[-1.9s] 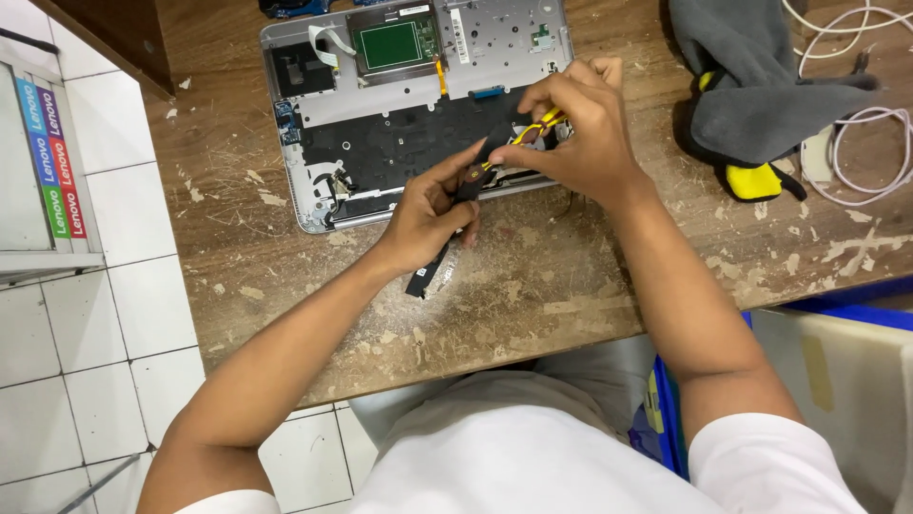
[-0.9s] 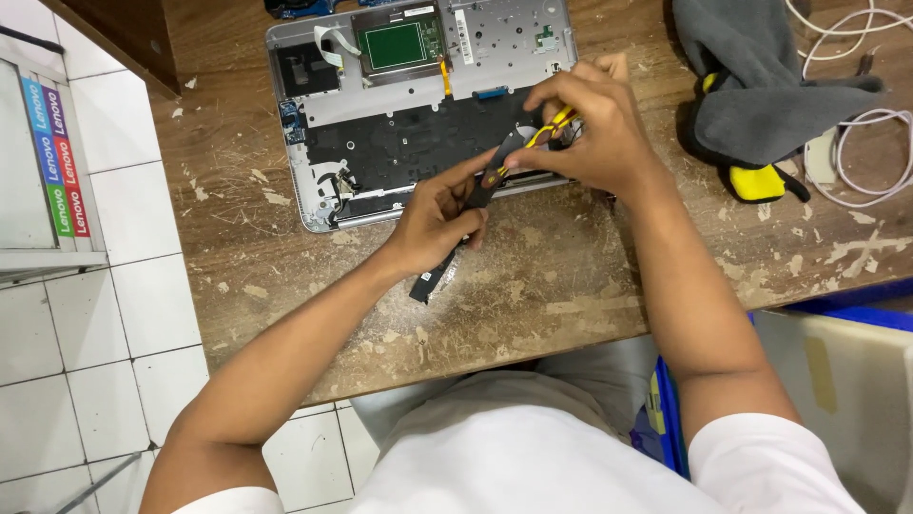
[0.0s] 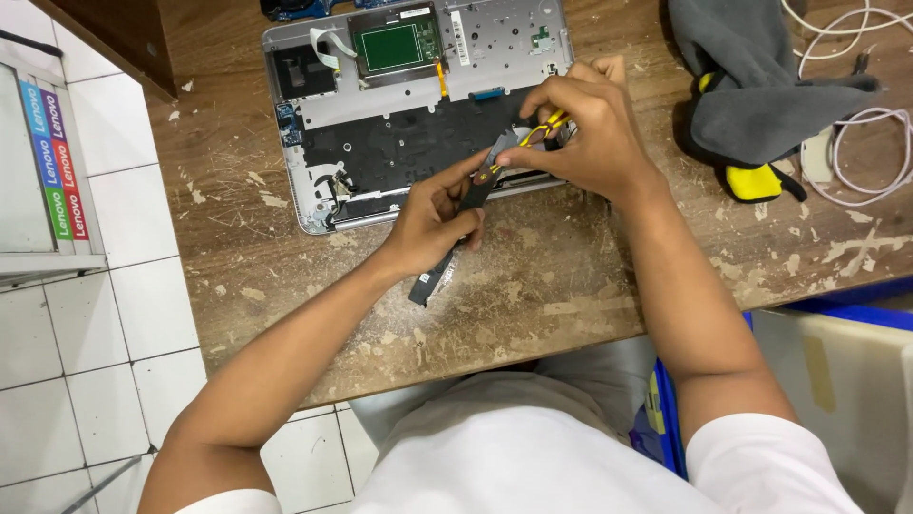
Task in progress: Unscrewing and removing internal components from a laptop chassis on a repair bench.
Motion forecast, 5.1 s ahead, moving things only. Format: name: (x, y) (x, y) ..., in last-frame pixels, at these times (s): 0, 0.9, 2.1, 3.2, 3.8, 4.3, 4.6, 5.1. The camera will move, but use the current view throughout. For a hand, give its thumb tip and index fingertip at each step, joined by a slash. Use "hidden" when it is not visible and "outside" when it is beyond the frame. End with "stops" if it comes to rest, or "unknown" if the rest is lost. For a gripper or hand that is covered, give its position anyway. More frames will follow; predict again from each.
yellow toothbrush: (532, 136) (570, 114) (561, 146) (574, 118) (556, 136) (546, 143) (593, 95) (590, 108)
left hand: (483, 216)/(492, 149) (483, 221)/(498, 160) (480, 217)/(504, 178) (484, 215)/(512, 180) (484, 220)/(512, 187) (484, 223)/(508, 186) (483, 226)/(505, 197) (480, 223)/(505, 193)
right hand: (502, 166)/(526, 119) (529, 144)/(558, 100) (527, 183)/(559, 137) (539, 148)/(571, 116) (527, 173)/(554, 132) (520, 176)/(548, 139) (545, 120)/(597, 97) (551, 143)/(591, 107)

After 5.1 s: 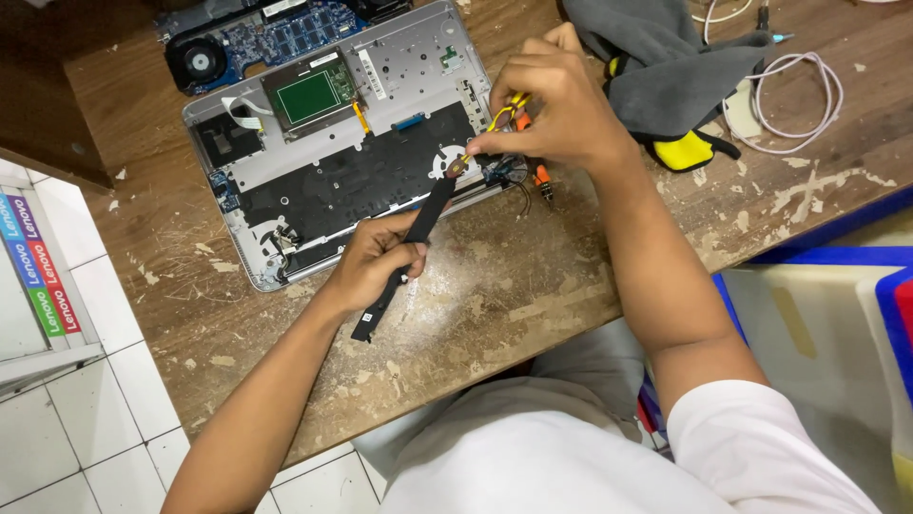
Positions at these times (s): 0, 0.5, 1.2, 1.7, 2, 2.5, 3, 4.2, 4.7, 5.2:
yellow toothbrush: (498, 120) (466, 157) (492, 133) (484, 142) (494, 130) (483, 143) (466, 164) (473, 151) (461, 166) (469, 159)
right hand: (469, 161)/(499, 118) (447, 198)/(461, 157) (466, 176)/(488, 133) (461, 182)/(481, 139) (466, 172)/(489, 131) (459, 181)/(477, 141) (450, 200)/(463, 159) (453, 192)/(470, 151) (444, 203)/(458, 163) (450, 198)/(465, 157)

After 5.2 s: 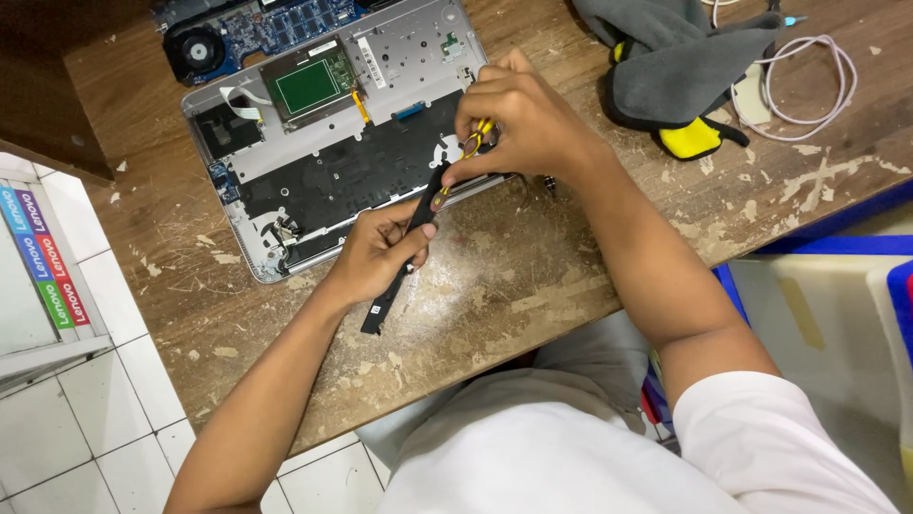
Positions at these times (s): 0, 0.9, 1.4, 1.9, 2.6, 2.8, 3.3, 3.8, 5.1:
long black laptop strip: (408, 246) (410, 246) (408, 249) (403, 255) (397, 242) (390, 229) (386, 227) (393, 223) (347, 227)
yellow toothbrush: (471, 147) (477, 135) (470, 138) (456, 151) (457, 153) (446, 168) (440, 162) (444, 154) (405, 222)
left hand: (433, 233)/(448, 200) (434, 231)/(448, 199) (433, 233)/(447, 204) (435, 233)/(445, 229) (392, 210)/(420, 180) (382, 207)/(405, 171) (381, 203)/(408, 168) (381, 203)/(415, 180) (331, 186)/(343, 163)
right hand: (451, 187)/(466, 145) (452, 180)/(471, 138) (448, 177)/(467, 135) (434, 188)/(455, 145) (432, 184)/(455, 150) (425, 198)/(445, 165) (413, 191)/(439, 156) (414, 184)/(444, 149) (370, 249)/(424, 217)

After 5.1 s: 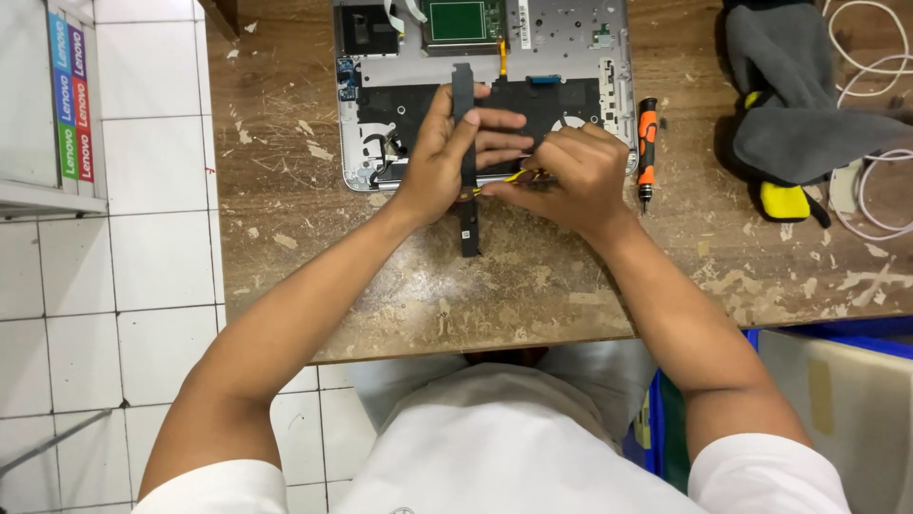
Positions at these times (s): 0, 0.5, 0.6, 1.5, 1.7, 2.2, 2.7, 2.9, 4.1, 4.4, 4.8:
yellow toothbrush: (524, 176) (512, 176) (511, 176) (527, 200) (521, 194) (522, 199) (513, 210) (511, 208) (514, 191) stops
left hand: (475, 114)/(487, 98) (460, 97)/(471, 91) (463, 96)/(473, 89) (454, 89)/(477, 78) (456, 85)/(480, 78) (468, 91)/(481, 108) (470, 98)/(481, 108) (472, 98)/(481, 107) (489, 106)/(500, 111) (488, 107)/(509, 99) (486, 104)/(512, 88)
right hand: (480, 189)/(540, 178) (471, 192)/(517, 177) (473, 188)/(525, 176) (491, 226)/(537, 199) (481, 213)/(534, 192) (486, 222)/(533, 199) (479, 236)/(520, 205) (476, 233)/(516, 204) (481, 192)/(525, 183) (494, 175)/(528, 184) (503, 163)/(530, 183)

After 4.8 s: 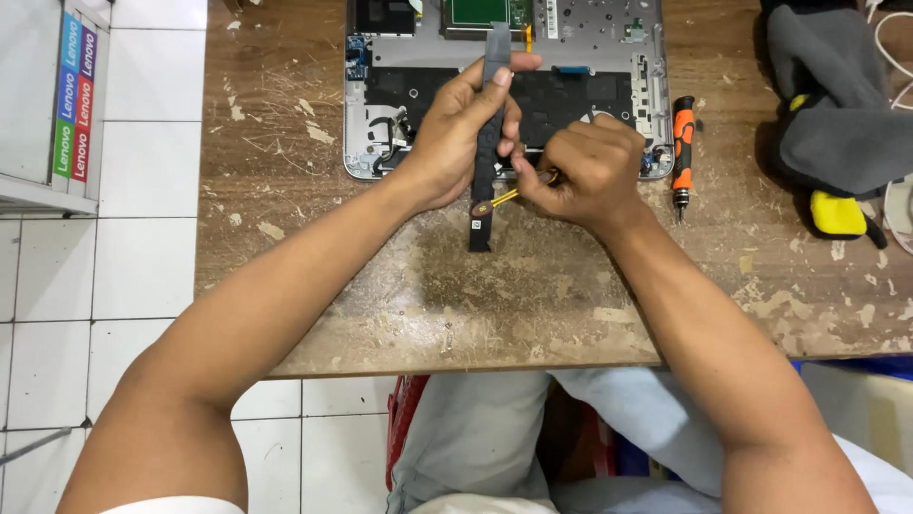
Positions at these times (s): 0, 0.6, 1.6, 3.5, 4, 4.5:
long black laptop strip: (488, 140) (493, 133) (523, 125) (522, 93) (522, 97) (547, 143)
yellow toothbrush: (535, 184) (558, 171) (573, 176) (577, 128) (578, 131) (585, 202)
left hand: (509, 75)/(538, 63) (515, 79)/(541, 62) (559, 159)/(555, 133) (540, 121)/(553, 114) (543, 126)/(556, 118) (564, 174)/(577, 156)
right hand: (523, 151)/(552, 177) (521, 182)/(569, 176) (550, 171)/(563, 175) unknown

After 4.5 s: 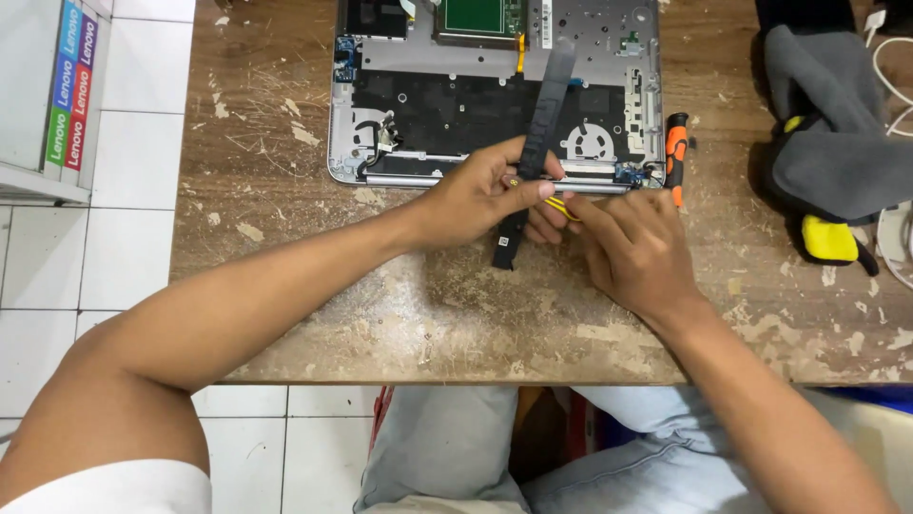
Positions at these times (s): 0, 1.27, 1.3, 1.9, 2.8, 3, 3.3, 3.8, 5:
yellow toothbrush: (571, 216) (579, 237) (581, 237) (583, 248) (580, 266) (587, 250) (587, 251) (579, 265) (585, 257)
left hand: (549, 186)/(563, 168) (536, 156)/(560, 161) (535, 157)/(561, 159) (540, 160)/(570, 150) (542, 162)/(571, 153) (542, 163)/(571, 154) (542, 163)/(571, 154) (546, 167)/(572, 158) (548, 168)/(575, 158)
right hand: (579, 217)/(566, 197) (570, 241)/(567, 247) (572, 240)/(569, 246) (569, 246)/(567, 256) (562, 265)/(577, 272) (565, 255)/(577, 262) (571, 257)/(577, 262) (561, 264)/(566, 268) (565, 259)/(573, 270)

